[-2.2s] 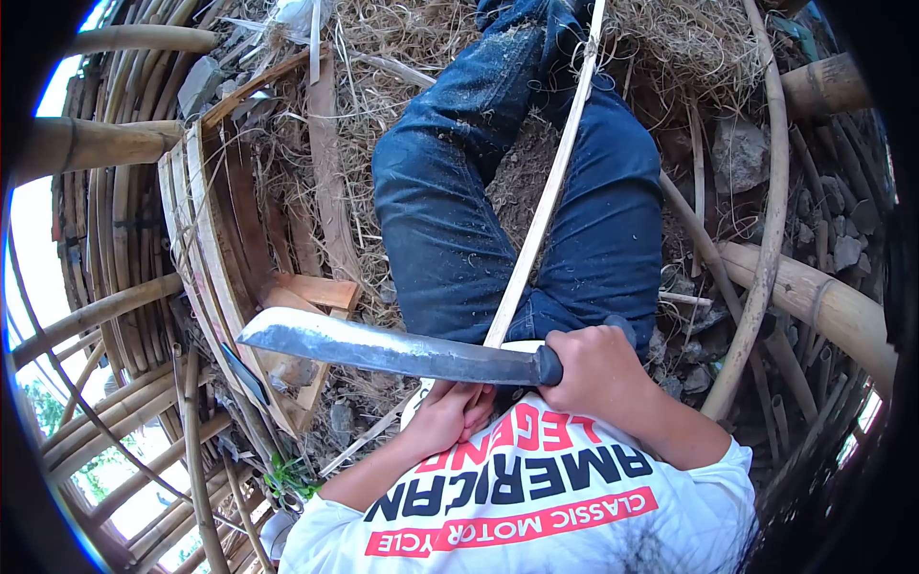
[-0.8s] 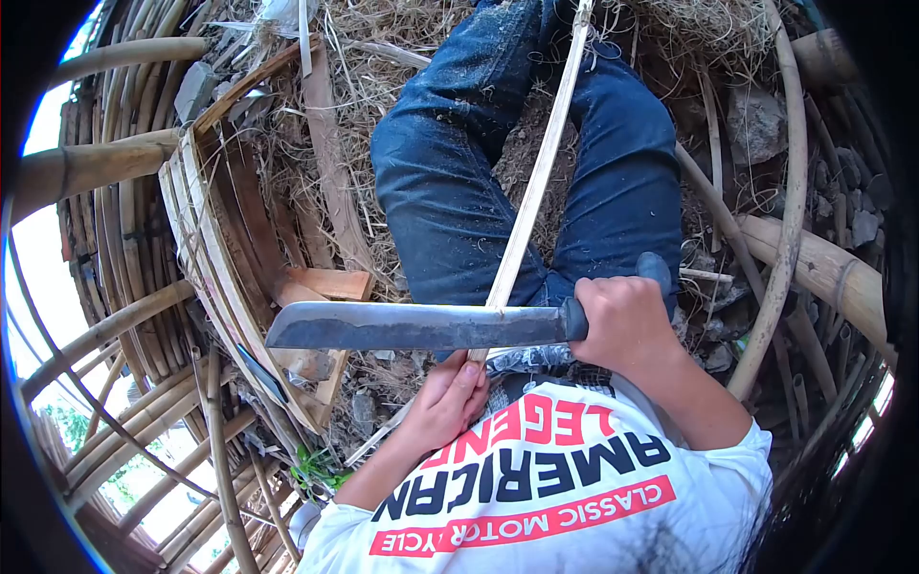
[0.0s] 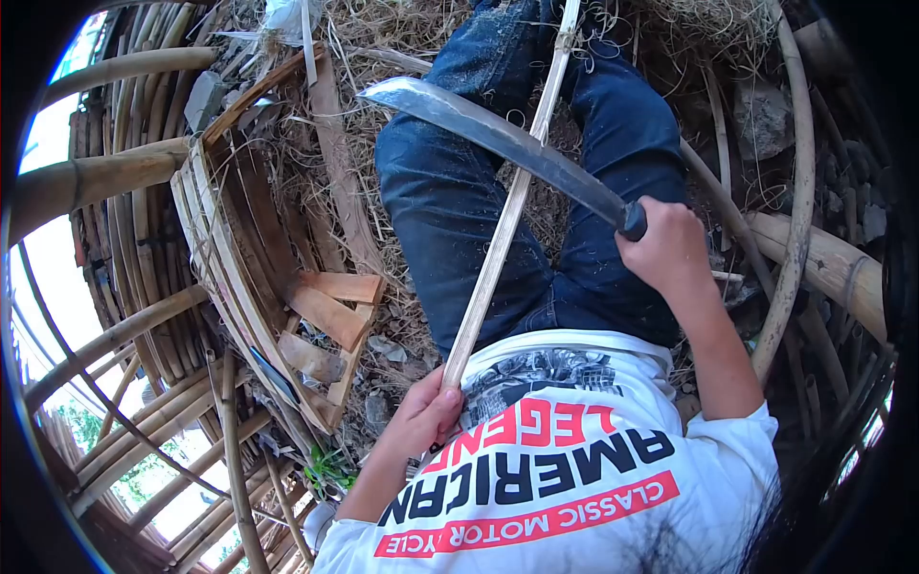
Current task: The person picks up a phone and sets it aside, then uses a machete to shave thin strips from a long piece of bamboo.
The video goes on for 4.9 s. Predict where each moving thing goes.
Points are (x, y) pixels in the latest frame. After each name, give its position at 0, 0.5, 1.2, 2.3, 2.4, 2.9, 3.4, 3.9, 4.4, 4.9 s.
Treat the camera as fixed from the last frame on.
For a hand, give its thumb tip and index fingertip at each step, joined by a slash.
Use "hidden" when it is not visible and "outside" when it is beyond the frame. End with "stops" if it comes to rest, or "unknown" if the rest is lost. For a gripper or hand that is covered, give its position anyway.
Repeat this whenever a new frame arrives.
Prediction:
machete with dark handle: (534, 155) (497, 212) (513, 167) (498, 196) (534, 88) (514, 92) (571, 40) (474, 154) (436, 304) (441, 340)
long pale bamboo strip: (518, 191) (514, 183) (504, 197) (503, 180) (502, 196) (485, 195) (487, 202) (497, 201) (524, 205) (538, 212)
left hand: (456, 381)/(463, 390) (464, 373)/(455, 379) (433, 404)/(428, 408) (423, 399)/(416, 414) (419, 406)/(413, 420) (406, 390)/(405, 405) (413, 379)/(413, 394) (428, 370)/(433, 389) (497, 379)/(476, 354) (499, 364)/(509, 359)
right hand: (623, 222)/(642, 218) (597, 243)/(615, 228) (617, 193)/(630, 184) (608, 209)/(619, 191) (631, 142)/(640, 136) (619, 141)/(631, 135) (630, 104)/(644, 100) (566, 234)/(582, 223) (510, 380)/(555, 337) (514, 381)/(556, 355)

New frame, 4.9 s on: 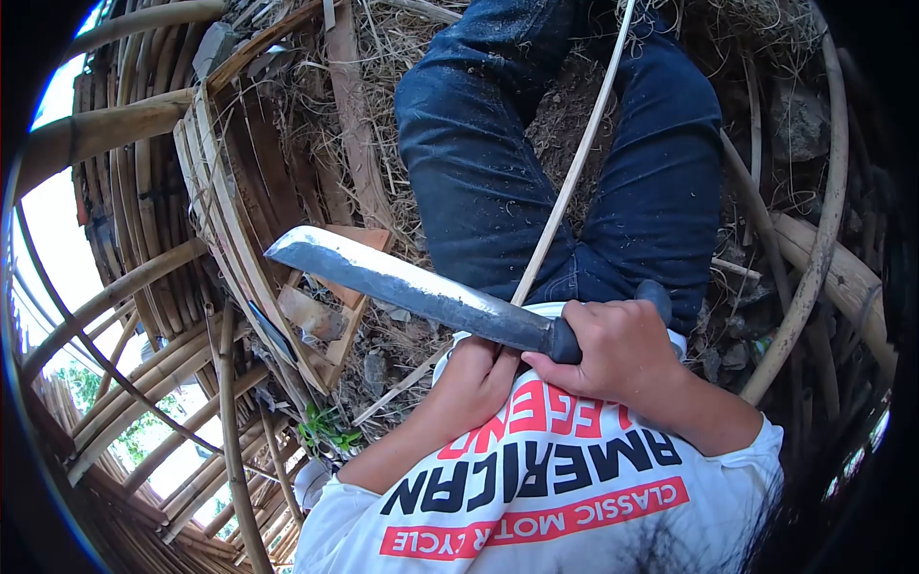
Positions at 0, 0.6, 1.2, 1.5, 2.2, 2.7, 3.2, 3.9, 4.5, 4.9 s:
machete with dark handle: (457, 306) (480, 238) (480, 250) (497, 198) (607, 36) (495, 187) (467, 277) (463, 280) (456, 290) (460, 286)
long pale bamboo strip: (573, 175) (573, 175) (567, 166) (562, 170) (546, 173) (544, 162) (561, 161) (560, 165) (551, 174) (549, 179)
left hand: (517, 336)/(527, 331) (510, 334)/(504, 328) (499, 333)/(490, 333) (487, 342)/(478, 345) (445, 383)/(439, 379) (462, 362)/(453, 363) (488, 339)/(478, 326) (490, 330)/(481, 319) (480, 336)/(472, 331) (473, 339)/(469, 346)
right hand: (533, 358)/(580, 333) (559, 306)/(611, 293) (557, 297)/(611, 277) (573, 263)/(625, 250) (661, 108)/(695, 130) (577, 250)/(625, 245) (542, 324)/(588, 300) stops

